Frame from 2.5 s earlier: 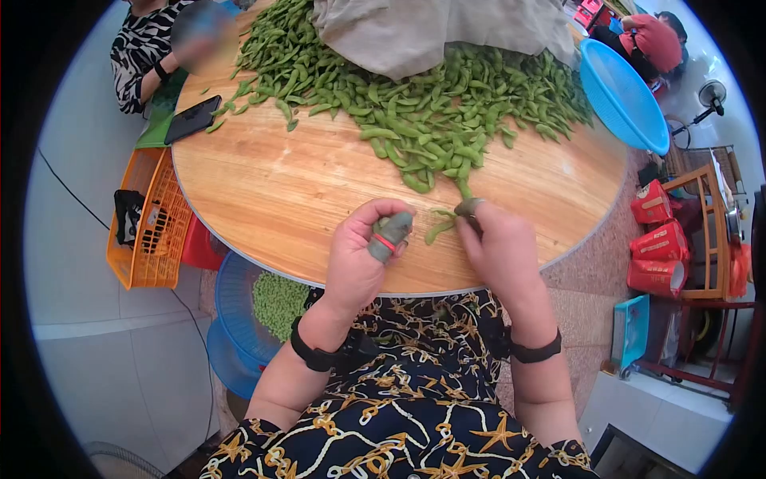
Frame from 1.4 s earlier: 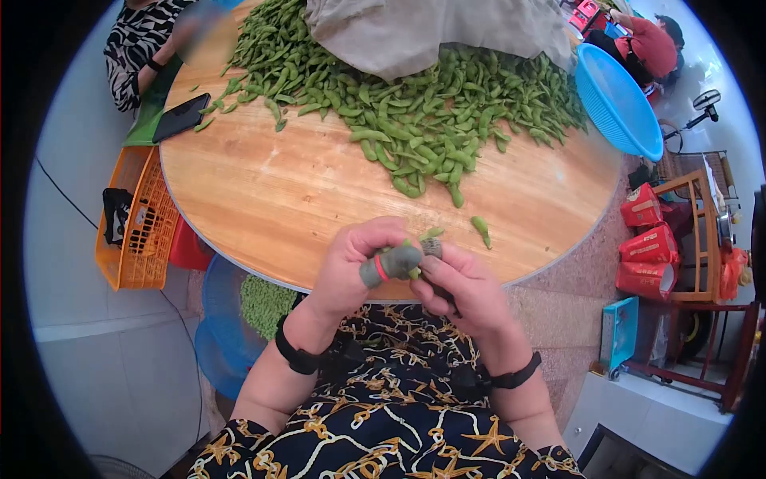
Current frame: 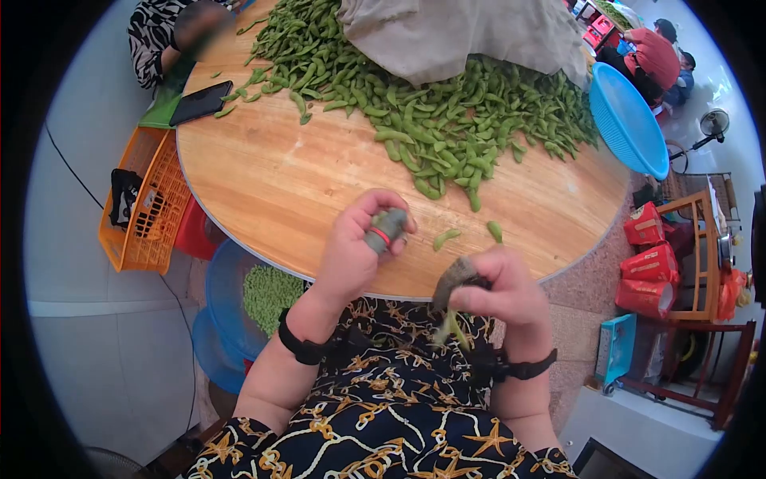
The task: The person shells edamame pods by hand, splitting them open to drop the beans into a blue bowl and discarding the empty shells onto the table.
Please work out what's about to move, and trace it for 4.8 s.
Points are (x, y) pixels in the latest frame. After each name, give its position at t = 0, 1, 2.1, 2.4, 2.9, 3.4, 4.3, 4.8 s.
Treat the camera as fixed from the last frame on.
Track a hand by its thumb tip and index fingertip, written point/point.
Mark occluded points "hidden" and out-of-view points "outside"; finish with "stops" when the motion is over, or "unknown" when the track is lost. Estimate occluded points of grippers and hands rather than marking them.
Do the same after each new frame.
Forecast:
green edamame pod: (445, 238) (428, 231) (443, 234) (451, 270) hidden hidden hidden hidden
green edamame pod: hidden hidden hidden (438, 227) (438, 227) (420, 234) (410, 235) (425, 227)
handful of shelled beans: hidden hidden (415, 245) (394, 239) (358, 228) (386, 235) stops
left hand: (412, 226)/(415, 216) (428, 220)/(428, 216) (444, 246)/(452, 214) (444, 260)/(459, 225) (351, 191)/(363, 204) (405, 240)/(417, 226) (427, 251)/(422, 237) (423, 239)/(425, 209)
right hand: (452, 268)/(449, 271) (457, 241)/(445, 264) (464, 225)/(458, 233) (463, 233)/(455, 236) (464, 229)/(469, 221) (438, 229)/(430, 245) (429, 249)/(424, 265) (445, 229)/(437, 234)

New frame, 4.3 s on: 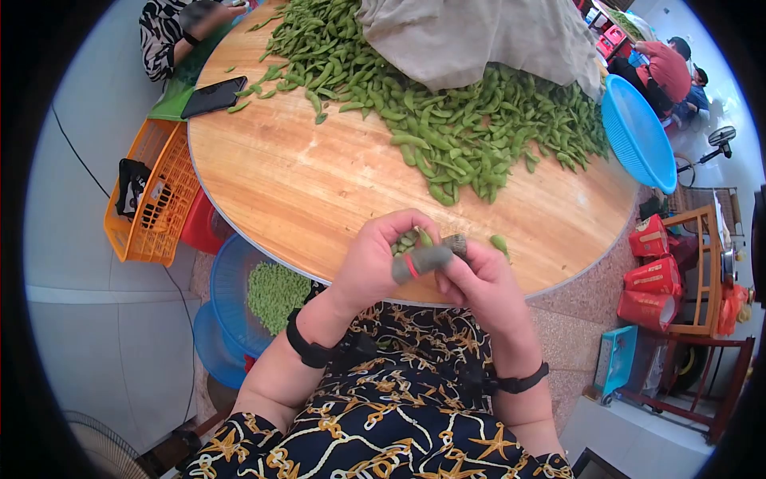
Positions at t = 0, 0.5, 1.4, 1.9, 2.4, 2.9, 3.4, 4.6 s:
green edamame pod: (425, 241) (439, 233) (458, 262) (453, 257) (450, 255) (457, 238) hidden hidden
left hand: (442, 258)/(437, 244) (437, 245)/(440, 216) (447, 260)/(462, 232) (432, 250)/(447, 230) (430, 248)/(443, 233) (427, 235)/(435, 228) (423, 232)/(427, 230) (427, 236)/(426, 236)
right hand: (443, 256)/(437, 271) (458, 236)/(450, 240) (462, 235)/(460, 236) (459, 230)/(455, 235) (456, 230)/(453, 236) (470, 223)/(470, 224) unknown

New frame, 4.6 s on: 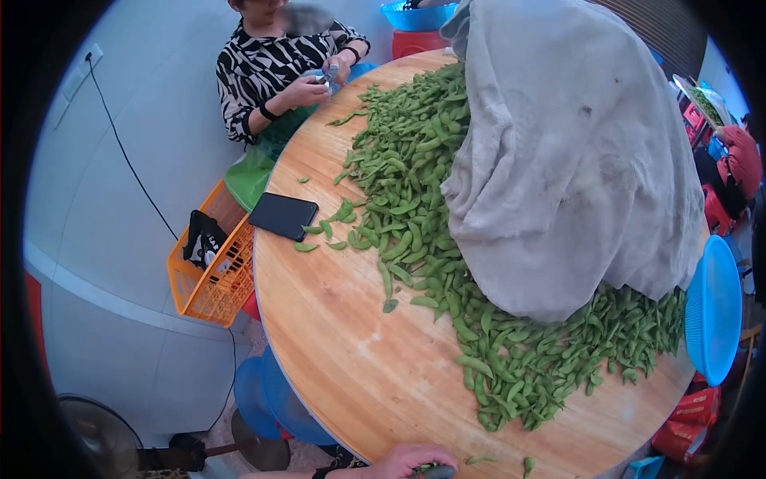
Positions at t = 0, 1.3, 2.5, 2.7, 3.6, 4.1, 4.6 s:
green edamame pod: (528, 466) hidden (467, 437) (469, 446) (474, 431) (461, 439) (475, 449)
left hand: (450, 473)/(452, 468) (291, 405)/(288, 393) (460, 473)/(468, 466) outside/(465, 475) (455, 472)/(471, 457) (452, 462)/(458, 456) (462, 472)/(482, 459)
right hand: (450, 352)/(446, 334) (522, 473)/(529, 469) outside outside (480, 470)/(488, 461) (542, 431)/(552, 422) (507, 464)/(519, 452)

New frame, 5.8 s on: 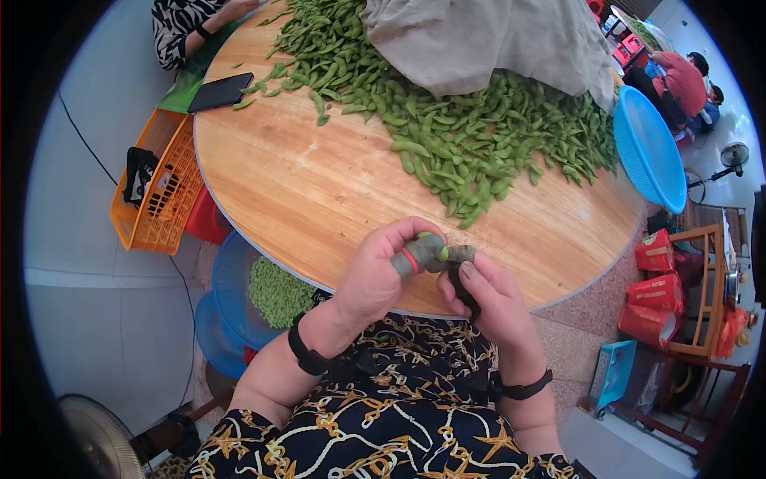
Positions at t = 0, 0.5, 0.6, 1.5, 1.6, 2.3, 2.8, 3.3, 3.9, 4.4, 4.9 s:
green edamame pod: (442, 253) (435, 278) (439, 274) (444, 236) (438, 239) hidden hidden hidden hidden hidden hidden
green edamame pod: hidden hidden hidden hidden hidden hidden (456, 237) (440, 229) (442, 233) (434, 246) hidden
left hand: (434, 245)/(443, 239) (432, 266)/(441, 267) (432, 266)/(444, 260) (439, 248)/(443, 197) (437, 251)/(442, 190) (393, 203)/(399, 200) (451, 245)/(462, 243) (446, 241)/(444, 236) (443, 247)/(446, 230) (421, 244)/(437, 234) (454, 273)/(458, 249)
right hand: (461, 263)/(448, 282) (453, 273)/(443, 288) (451, 272)/(441, 285) (452, 233)/(452, 236) (448, 228)/(448, 231) (435, 281)/(454, 264) (470, 246)/(464, 259) (455, 254)/(448, 272) (459, 249)/(451, 263) (463, 196)/(470, 194) (486, 238)/(478, 242)

